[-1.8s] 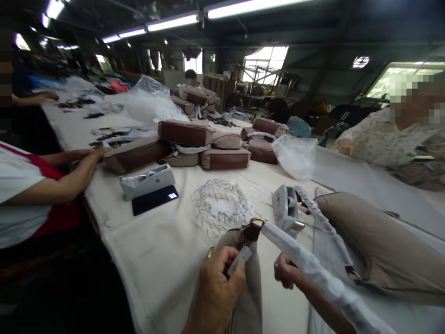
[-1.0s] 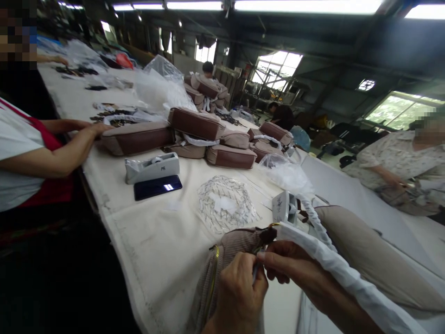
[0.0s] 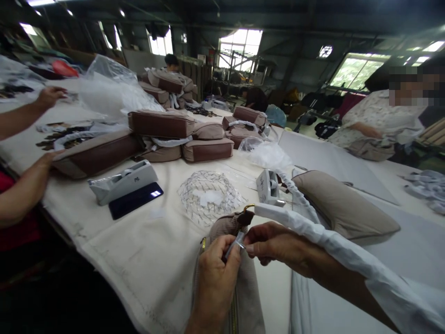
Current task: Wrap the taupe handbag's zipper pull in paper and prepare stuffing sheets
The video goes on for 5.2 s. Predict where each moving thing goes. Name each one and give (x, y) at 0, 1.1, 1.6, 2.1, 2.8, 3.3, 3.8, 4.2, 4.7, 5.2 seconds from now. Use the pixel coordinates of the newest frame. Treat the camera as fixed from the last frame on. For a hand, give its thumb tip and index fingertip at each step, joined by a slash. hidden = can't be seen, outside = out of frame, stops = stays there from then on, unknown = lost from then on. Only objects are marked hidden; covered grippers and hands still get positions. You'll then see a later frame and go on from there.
taupe handbag with gold zipper: (233, 276) (230, 286) (230, 293) (230, 296) (247, 278) (232, 246) (231, 267) (237, 298) (219, 302) (219, 296)
small white wrapping paper: (236, 244) (226, 261) (229, 251) (238, 243) hidden hidden hidden hidden hidden hidden
small white wrapping paper: hidden hidden hidden hidden hidden (207, 199) (236, 217) (226, 251) (184, 259) (187, 262)
left hand: (238, 244)/(241, 247) (227, 250)/(229, 245) (232, 246)/(234, 250) (239, 241)/(245, 253) (240, 247)/(244, 247) (228, 245)/(232, 242) (217, 243)/(231, 246) (226, 251)/(230, 261) (182, 262)/(185, 261) (184, 265)/(184, 266)
right hand: (254, 256)/(244, 250) (238, 248)/(225, 247) (261, 263)/(254, 251) unknown

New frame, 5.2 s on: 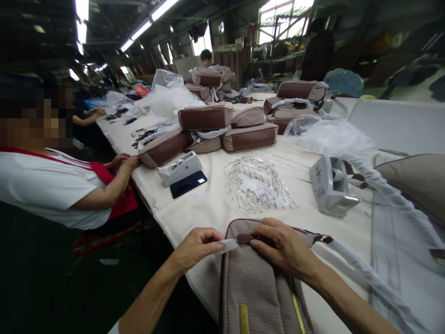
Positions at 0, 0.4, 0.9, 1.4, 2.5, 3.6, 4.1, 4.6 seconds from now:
taupe handbag with gold zipper: (261, 288) (259, 284) (261, 285) (262, 285) (261, 285) (274, 299) (265, 262) (261, 261)
small white wrapping paper: (227, 245) (229, 242) (246, 235) (250, 227) (246, 228) (247, 240) (254, 240) (254, 239)
left hand: (225, 247)/(225, 247) (228, 243)/(228, 244) (247, 232)/(245, 236) (256, 229)/(255, 233) (251, 229)/(251, 231) (255, 239)/(246, 242) stops
right hand: (253, 243)/(251, 242) (251, 241)/(248, 241) (265, 239)/(259, 219) (257, 232)/(256, 234) (253, 231)/(257, 238) (264, 250)/(255, 241) (363, 188)/(359, 193) unknown

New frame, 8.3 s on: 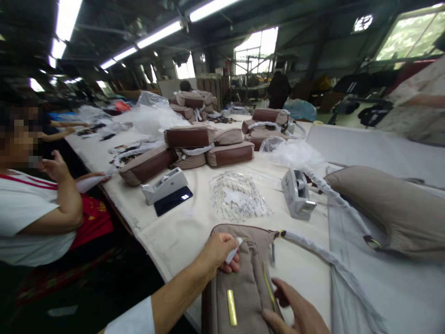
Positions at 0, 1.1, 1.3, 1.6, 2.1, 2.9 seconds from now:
taupe handbag with gold zipper: (241, 283) (224, 134) (223, 121) stops
translucent plastic bag: (292, 152) (292, 152) (292, 152) (292, 152) (292, 152) (297, 144)
right hand: (270, 315)/(265, 283) (258, 181)/(254, 180) (304, 184)/(301, 181) (361, 239)/(362, 236) unknown

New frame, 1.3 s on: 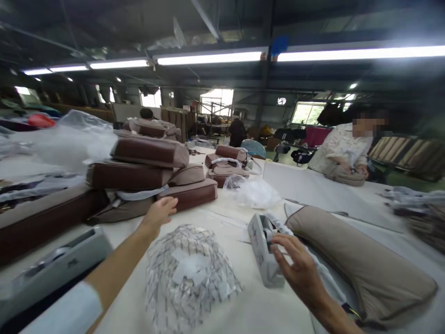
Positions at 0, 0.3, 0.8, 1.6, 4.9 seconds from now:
translucent plastic bag: (254, 192) (254, 192) (254, 192) (258, 184) (244, 202)
left hand: (180, 196)/(177, 198) (172, 247)/(170, 247) (169, 263)/(173, 258) (201, 268)/(200, 248) (221, 211)/(223, 202)
right hand: (277, 250)/(272, 243) (339, 308)/(337, 301) unknown

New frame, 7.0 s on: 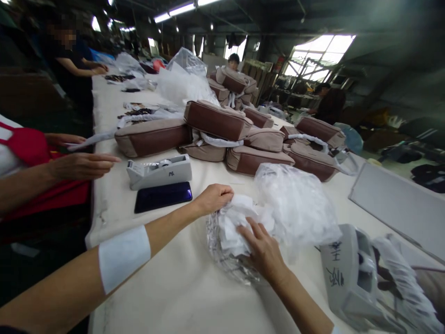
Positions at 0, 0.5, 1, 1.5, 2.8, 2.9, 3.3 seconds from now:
patterned plastic packet: (235, 241) (250, 240) (242, 225) (241, 232) (228, 218) stops
bunch of white paper sheets: (243, 221) (263, 220) (271, 247) (256, 256) (232, 211) (225, 211) (228, 221)
left hand: (233, 196)/(235, 203) (257, 206)/(255, 212) (291, 260)/(294, 243) (257, 241)/(267, 244) (245, 240)/(250, 234) (253, 250)/(253, 233) (257, 251)/(258, 244)

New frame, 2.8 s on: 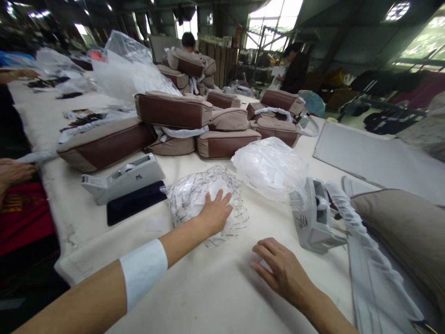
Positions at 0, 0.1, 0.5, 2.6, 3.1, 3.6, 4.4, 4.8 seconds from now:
patterned plastic packet: (205, 204) (200, 203) (200, 204) (211, 229) (207, 233) (203, 237) (199, 215) (191, 216)
bunch of white paper sheets: (209, 197) (200, 199) (203, 206) (207, 230) (202, 235) (197, 241) (192, 224) (185, 217)
left hand: (224, 218)/(229, 211) (231, 224)/(230, 210) (233, 224)/(235, 218) (221, 275)/(226, 269) unknown
right hand: (255, 267)/(253, 259) (267, 291)/(261, 267) (244, 219)/(239, 216) (225, 163)/(227, 162) (201, 176)/(196, 173) (222, 178)/(219, 174) (217, 216)/(207, 203) (256, 183)/(253, 179)

